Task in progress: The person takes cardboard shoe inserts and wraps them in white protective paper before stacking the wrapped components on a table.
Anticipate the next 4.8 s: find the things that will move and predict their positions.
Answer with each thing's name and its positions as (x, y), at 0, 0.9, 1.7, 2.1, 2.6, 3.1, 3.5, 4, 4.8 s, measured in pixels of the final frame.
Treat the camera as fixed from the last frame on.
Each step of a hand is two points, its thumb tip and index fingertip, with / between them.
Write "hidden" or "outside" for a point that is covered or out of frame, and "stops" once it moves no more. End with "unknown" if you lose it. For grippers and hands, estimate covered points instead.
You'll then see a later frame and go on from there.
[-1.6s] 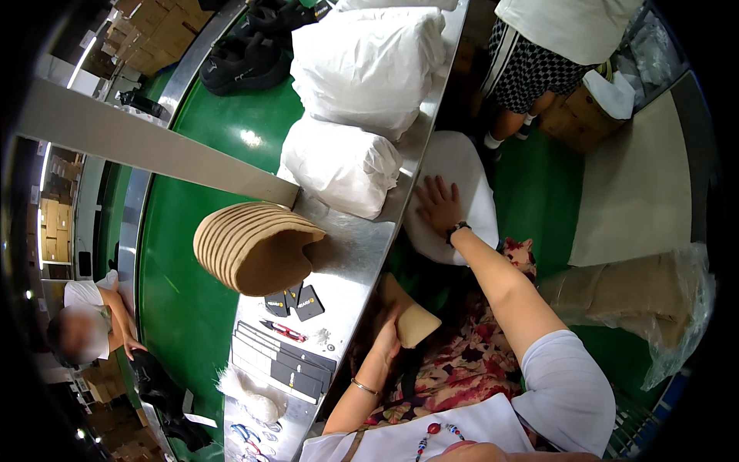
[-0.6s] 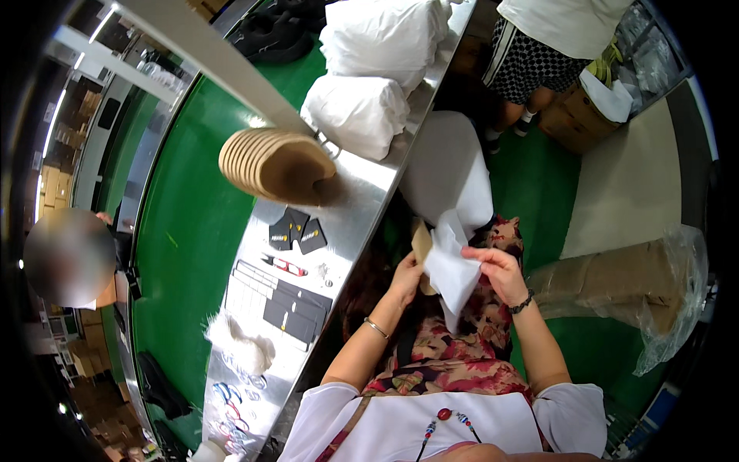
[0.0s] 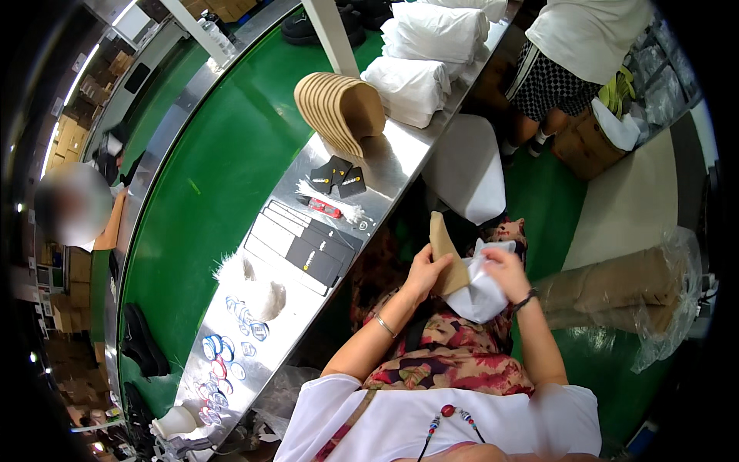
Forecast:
brown cardboard shoe insert: (447, 260) (427, 228) (446, 200) (442, 222) hidden hidden hidden hidden hidden
white wrapping paper sheet: (480, 286) (456, 278) (458, 275) (492, 232) (440, 245) (454, 256) (457, 248) (472, 186) (452, 225)
left hand: (451, 256)/(448, 250) (443, 244)/(443, 244) (464, 242)/(460, 239) (434, 230)/(432, 199) (447, 241)/(440, 209) (452, 248)/(449, 218) (453, 254)/(453, 221) (464, 242)/(454, 210) (426, 211)/(442, 190)
right hand: (485, 266)/(483, 255) (456, 260)/(450, 242) (468, 223)/(461, 203) (511, 212)/(512, 192) (440, 217)/(453, 170) (444, 253)/(447, 178) (442, 254)/(454, 177) (461, 183)/(520, 141) (480, 183)/(460, 185)

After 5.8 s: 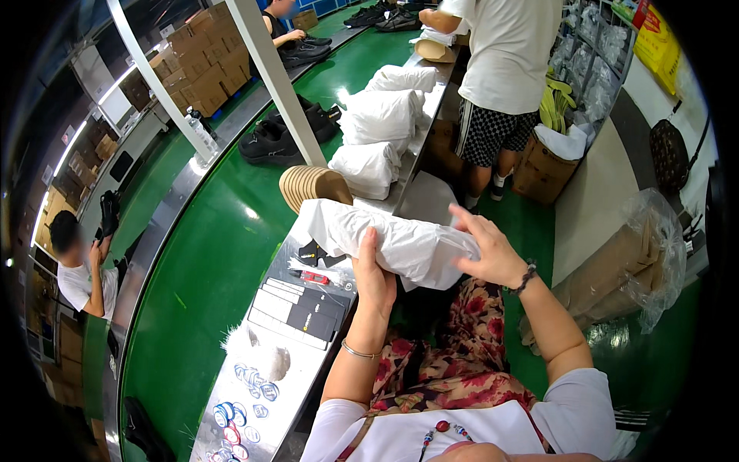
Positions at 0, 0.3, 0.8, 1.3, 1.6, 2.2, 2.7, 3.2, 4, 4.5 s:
white wrapping paper sheet: (393, 243) (377, 240) (378, 242) (378, 246) (372, 245) (386, 244) (388, 245) (381, 240) (420, 233) (379, 136)
left hand: (370, 231)/(376, 220) (365, 232)/(374, 221) (354, 240)/(370, 223) (348, 244)/(376, 218) (352, 245)/(381, 216) (359, 244)/(391, 217) (371, 245)/(400, 220) (388, 243)/(396, 227) (375, 202)/(385, 203) (360, 153)/(354, 156)
right hand: (456, 261)/(456, 210) (425, 274)/(435, 207) (437, 260)/(440, 217) (445, 265)/(442, 244) (444, 255)/(438, 242) (442, 255)/(429, 239) (455, 262)/(417, 243) (456, 271)/(457, 228) (443, 262)/(458, 217) (399, 145)/(406, 127)

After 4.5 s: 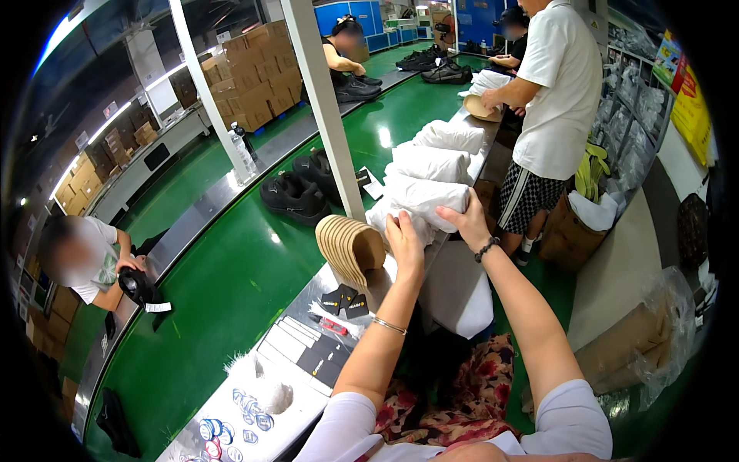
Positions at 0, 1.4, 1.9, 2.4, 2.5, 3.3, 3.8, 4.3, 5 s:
brown cardboard shoe insert: (367, 248) (368, 236) (374, 252) (484, 301) (480, 316) (437, 338) (434, 334) hidden hidden
white wrapping paper sheet: hidden hidden hidden (457, 277) (457, 277) (457, 277) (460, 280) (468, 305) (466, 326)
left hand: (403, 212)/(395, 212) (356, 231)/(359, 218) (355, 231)/(359, 221) (419, 273)/(419, 265) (444, 304)/(450, 306) (422, 335)/(428, 340) (421, 330)/(421, 333) (440, 312)/(444, 306) (447, 317)/(450, 304)
right hand: (443, 211)/(452, 192) (357, 244)/(360, 244) (372, 261)/(377, 262) (507, 262)/(497, 262) (500, 277)/(491, 276) (441, 294)/(443, 280) (471, 278)/(468, 276) (471, 323)/(466, 315) (450, 309)/(458, 283)

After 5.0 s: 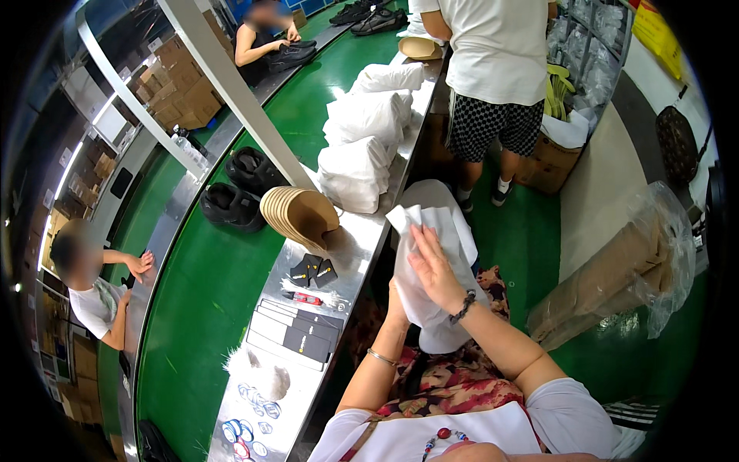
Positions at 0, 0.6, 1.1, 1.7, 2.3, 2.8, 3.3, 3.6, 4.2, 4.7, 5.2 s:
white wrapping paper sheet: (433, 275) (418, 297) (421, 283) (389, 247) (395, 280) (398, 288) (371, 265) (372, 261) (366, 263) (370, 268) (383, 272)
left hand: (416, 266)/(417, 251) (400, 275)/(404, 256) (393, 269)/(395, 255) (378, 281)/(394, 237) (362, 286)/(382, 249) (376, 296)/(396, 258) (345, 258)/(367, 236) (338, 256)/(367, 230) (352, 273)/(380, 238) (348, 276)/(378, 231) (375, 292)/(399, 236)
right hand: (414, 258)/(417, 228) (409, 281)/(411, 223) (412, 253)/(430, 188) (394, 277)/(411, 204) (408, 253)/(395, 242) (411, 245)/(400, 247) (432, 320)/(424, 250) (426, 278)/(436, 249) (426, 269)/(430, 258) (438, 278)/(410, 264) (461, 280)/(424, 265)

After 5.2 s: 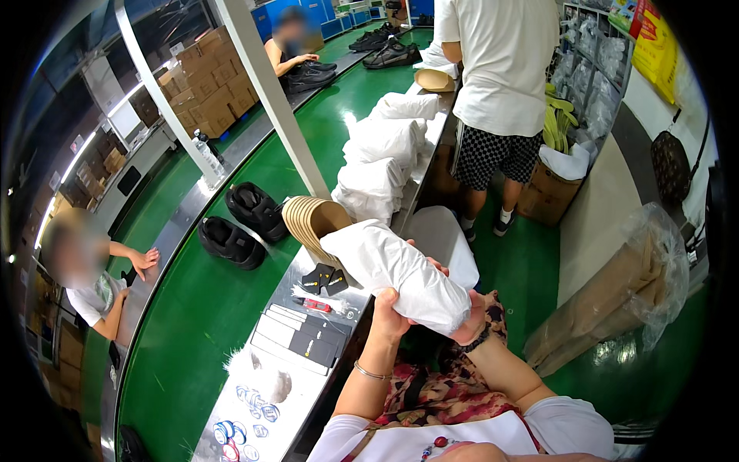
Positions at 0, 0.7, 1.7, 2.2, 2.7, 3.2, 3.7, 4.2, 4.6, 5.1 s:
white wrapping paper sheet: (398, 275) (431, 242) (384, 164) (384, 175) (376, 173) stops
brown cardboard shoe insert: (330, 221) (330, 221) (330, 221) (330, 221) (330, 221) (330, 221) (330, 221) (332, 211) (343, 225) (457, 289)
left hand: (392, 290)/(413, 246) (393, 252)/(365, 235) (351, 145)/(353, 159) (356, 145)/(340, 153) (289, 183)/(284, 174) (307, 204)/(312, 195) (300, 200)/(303, 193) (307, 202)/(313, 193) (303, 200)/(305, 190) (409, 273)/(417, 276)
right hand: (468, 286)/(434, 272) (449, 282)/(480, 246) (383, 174)/(406, 155) (381, 182)/(410, 166) (384, 203)/(386, 199) (309, 208)/(309, 219) (374, 213)/(374, 217) (309, 214)/(315, 222) (356, 228)/(359, 232) (471, 244)/(461, 247)

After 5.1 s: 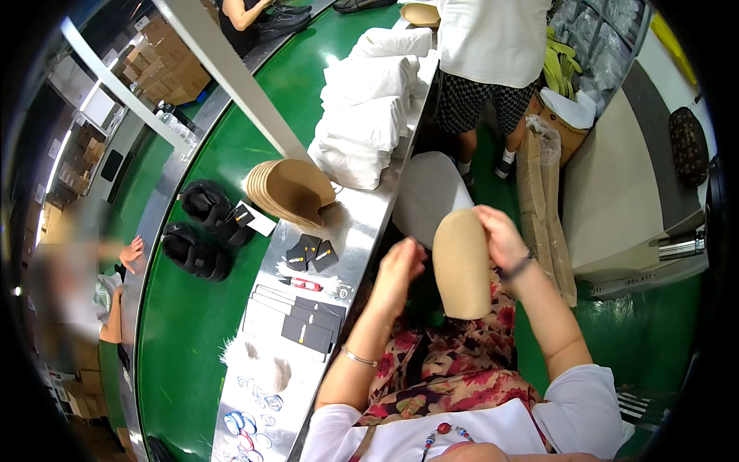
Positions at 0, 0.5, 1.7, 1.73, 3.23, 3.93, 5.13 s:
brown cardboard shoe insert: (462, 263) (428, 282) (430, 201) (432, 199) (389, 207) hidden hidden
white wrapping paper sheet: (430, 194) (430, 194) (452, 255) (447, 262) (422, 286) (438, 301) (412, 263)
left hand: (407, 244)/(415, 244) (407, 269)/(413, 272) (428, 228)/(430, 224) (431, 232)/(433, 225) (389, 261)/(386, 242) (391, 267)/(374, 235) (374, 253)/(393, 227)
right hand: (477, 207)/(465, 211) (412, 209)/(414, 193) (457, 258)/(450, 251) (459, 255)/(452, 249) (407, 271)/(411, 205) (415, 288)/(414, 222) (432, 212)/(408, 212)

